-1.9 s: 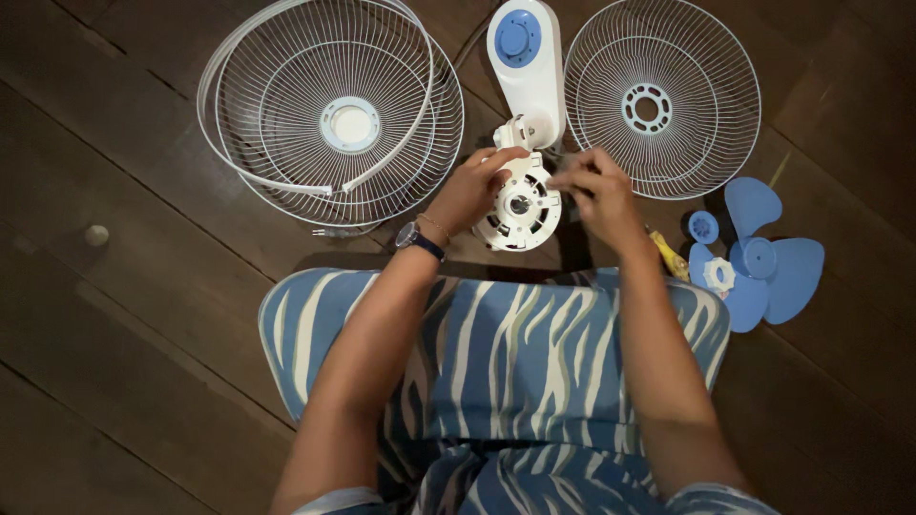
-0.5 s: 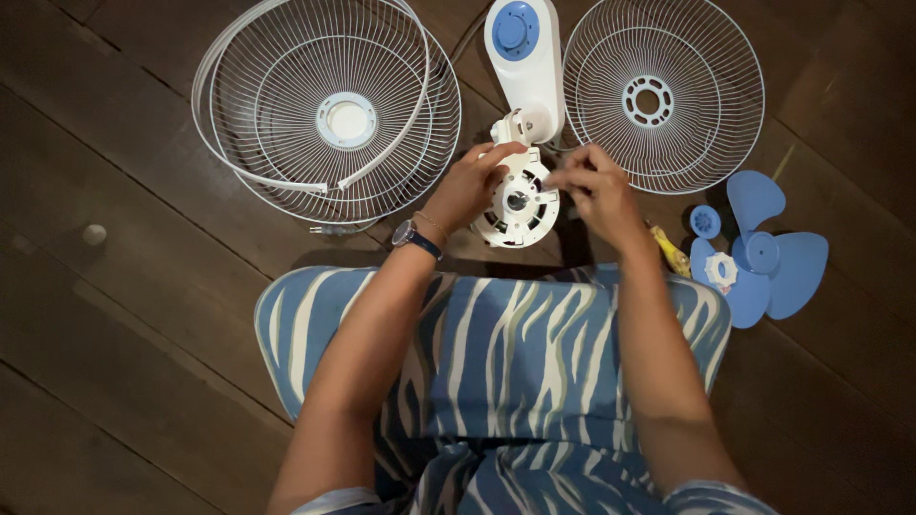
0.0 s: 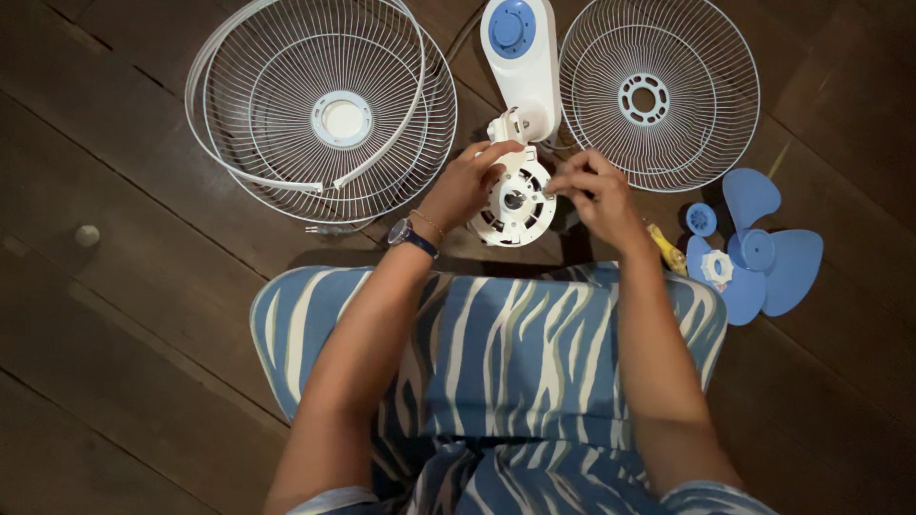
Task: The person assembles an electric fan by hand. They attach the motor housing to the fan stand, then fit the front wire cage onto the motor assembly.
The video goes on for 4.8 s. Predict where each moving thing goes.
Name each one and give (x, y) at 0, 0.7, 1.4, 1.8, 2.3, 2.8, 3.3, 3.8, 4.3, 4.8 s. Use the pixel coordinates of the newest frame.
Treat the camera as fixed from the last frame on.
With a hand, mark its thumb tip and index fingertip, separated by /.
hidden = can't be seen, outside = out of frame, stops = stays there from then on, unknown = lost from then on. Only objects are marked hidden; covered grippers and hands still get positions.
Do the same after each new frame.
small dark grey cloth: (555, 180) (550, 166) (551, 168) (555, 178) (563, 188) (562, 177) (561, 165) (548, 154) (553, 152) (567, 190)
left hand: (501, 172)/(519, 147) (501, 177)/(520, 151) (507, 184)/(524, 162) (498, 191)/(524, 162) (497, 202)/(522, 162) (492, 196)/(513, 160) (493, 201)/(516, 160) (493, 199)/(516, 158) (500, 194)/(516, 152) (503, 194)/(505, 137)
right hand: (563, 193)/(549, 186) (553, 181)/(540, 170) (553, 184)/(542, 173) (555, 194)/(548, 182) (568, 200)/(558, 191) (565, 192)/(556, 179) (564, 182)/(557, 169) (549, 169)/(543, 157) (555, 171)/(547, 159) (572, 196)/(561, 186)

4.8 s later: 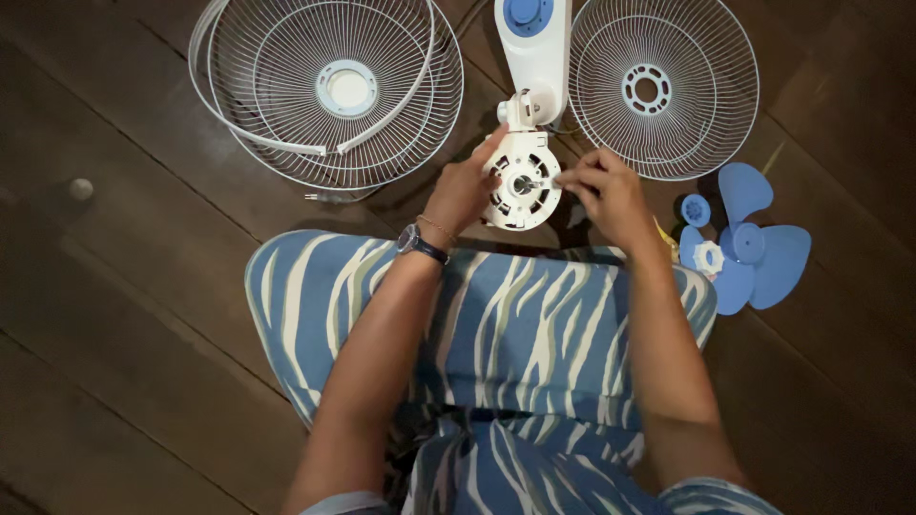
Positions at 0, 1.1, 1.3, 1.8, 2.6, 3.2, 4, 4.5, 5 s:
small dark grey cloth: (563, 183) (544, 166) (551, 180) (545, 168) (551, 190) (548, 181) (551, 170) (542, 166) (540, 161)
right hand: (566, 189)/(556, 179) (544, 185)/(528, 167) (549, 202)/(539, 184) (538, 188)/(529, 171) (547, 191)/(559, 192) (545, 185)/(555, 189) (552, 174)/(549, 160) (539, 177)/(528, 166) (546, 187)/(530, 167)

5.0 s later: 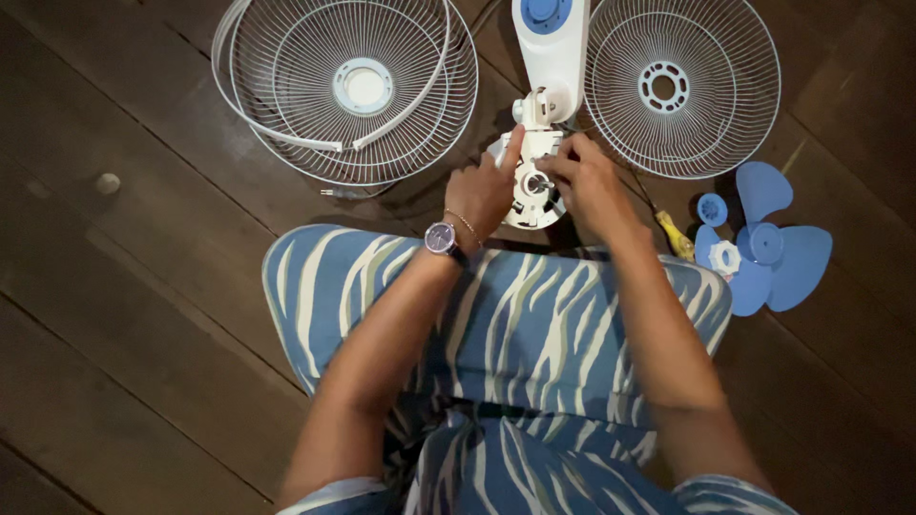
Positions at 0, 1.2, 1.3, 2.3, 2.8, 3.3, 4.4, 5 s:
small dark grey cloth: (548, 157) (553, 162) (558, 169) (570, 150) (569, 171) (566, 193) (570, 183) (565, 184)
left hand: (506, 174)/(519, 124) (503, 179)/(519, 126) (503, 179)/(519, 125) (506, 182)/(517, 127) (533, 207)/(510, 124) stops
right hand: (554, 184)/(538, 163) (566, 187)/(548, 169) (578, 181)/(553, 167) (568, 174)/(560, 154) (574, 183)/(565, 166) (579, 206)/(558, 193) (589, 201)/(561, 182) (567, 199)/(565, 191)

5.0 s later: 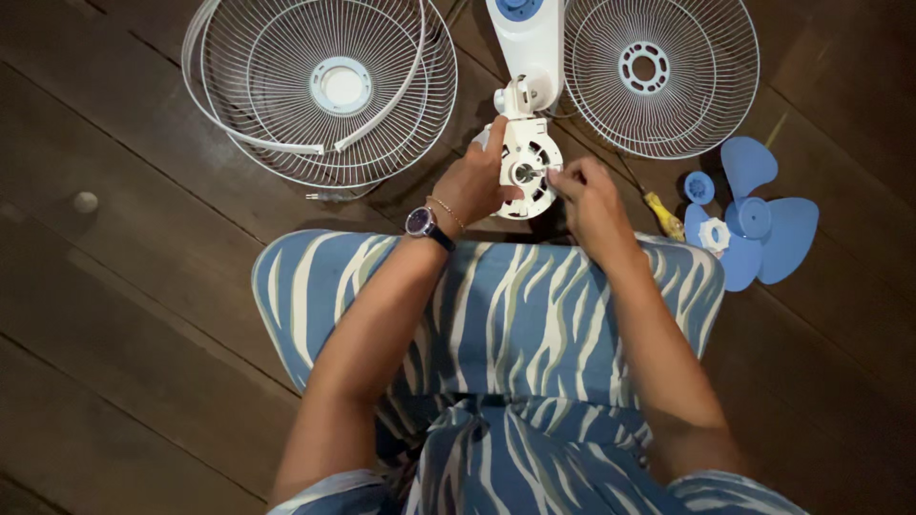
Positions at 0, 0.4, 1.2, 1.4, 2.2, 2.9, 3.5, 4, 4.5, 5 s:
small dark grey cloth: (554, 175) (562, 146) (563, 154) (562, 170) (570, 151) (552, 161) (549, 173) (564, 150) (569, 173) (560, 176)
right hand: (556, 189)/(554, 181) (562, 159)/(559, 143) (564, 168)/(553, 152) (564, 182)/(556, 167) (573, 163)/(569, 144) (562, 178)/(547, 163) (560, 190)/(539, 174) (562, 162)/(557, 152) (575, 180)/(565, 162) (567, 191)/(549, 173)

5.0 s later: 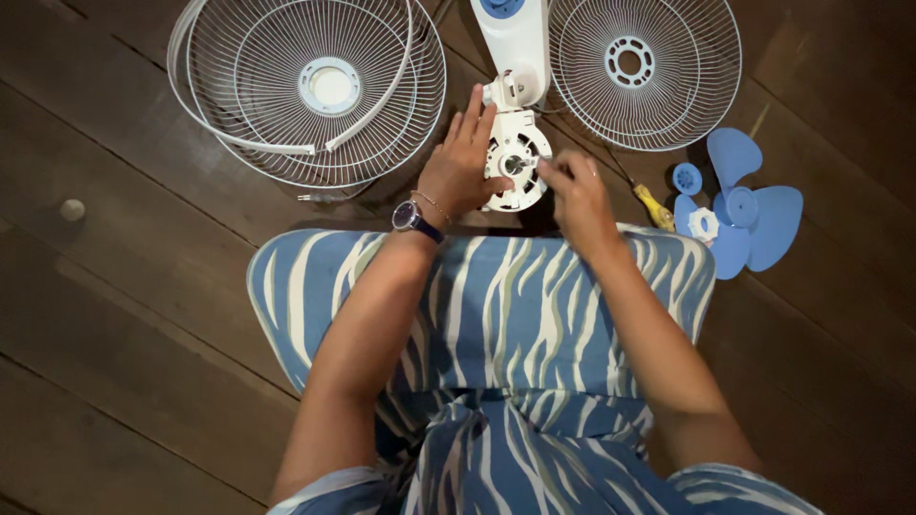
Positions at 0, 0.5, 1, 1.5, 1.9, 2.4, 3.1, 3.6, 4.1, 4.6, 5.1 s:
small dark grey cloth: (548, 167) (549, 150) (556, 151) (549, 177) (547, 185) (554, 153) (545, 185) (551, 164) (561, 149) stops
left hand: (508, 192)/(490, 105) (508, 179)/(489, 98) (506, 177)/(492, 98) (498, 175)/(493, 100) (495, 176)/(491, 100) (496, 175)/(493, 102) (496, 173)/(493, 102) (497, 174)/(491, 101) (507, 167)/(495, 99) (505, 166)/(493, 100) (494, 176)/(493, 99)
right hand: (556, 182)/(538, 165) (559, 163)/(540, 148) (572, 172)/(545, 154) (574, 192)/(541, 174) (572, 198)/(540, 183) (570, 179)/(545, 159) (571, 197)/(539, 181) (574, 187)/(546, 165) (576, 177)/(553, 150) stops

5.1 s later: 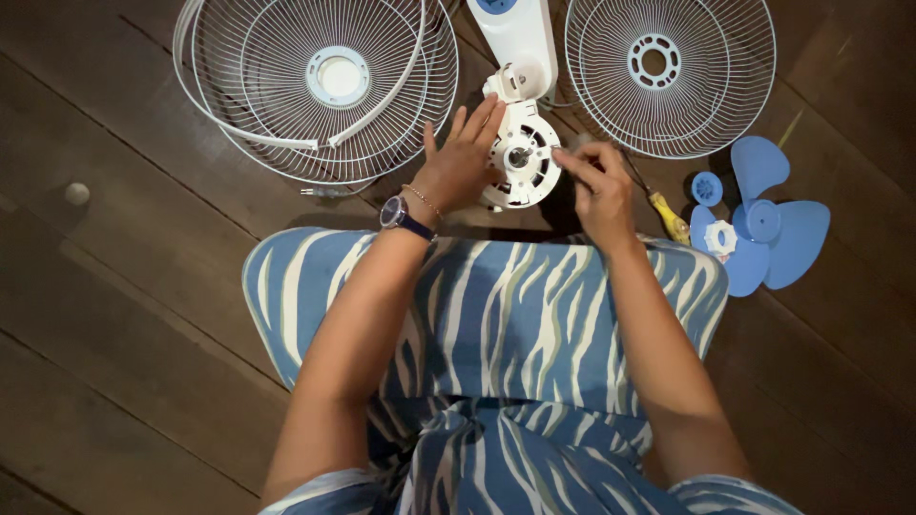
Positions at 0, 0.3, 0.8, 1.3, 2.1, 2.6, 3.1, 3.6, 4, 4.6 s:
small dark grey cloth: (567, 152) (553, 193) (570, 152) (547, 174) (548, 159) (548, 166) (546, 172) (550, 168) (545, 177) (548, 168)
right hand: (581, 181)/(557, 153) (579, 205)/(548, 185) (579, 162)/(570, 143) (560, 187)/(535, 175) (558, 177)/(541, 159) (557, 183)/(538, 167) (559, 187)/(536, 172) (566, 187)/(542, 169) (566, 204)/(534, 181) (562, 189)/(538, 174)

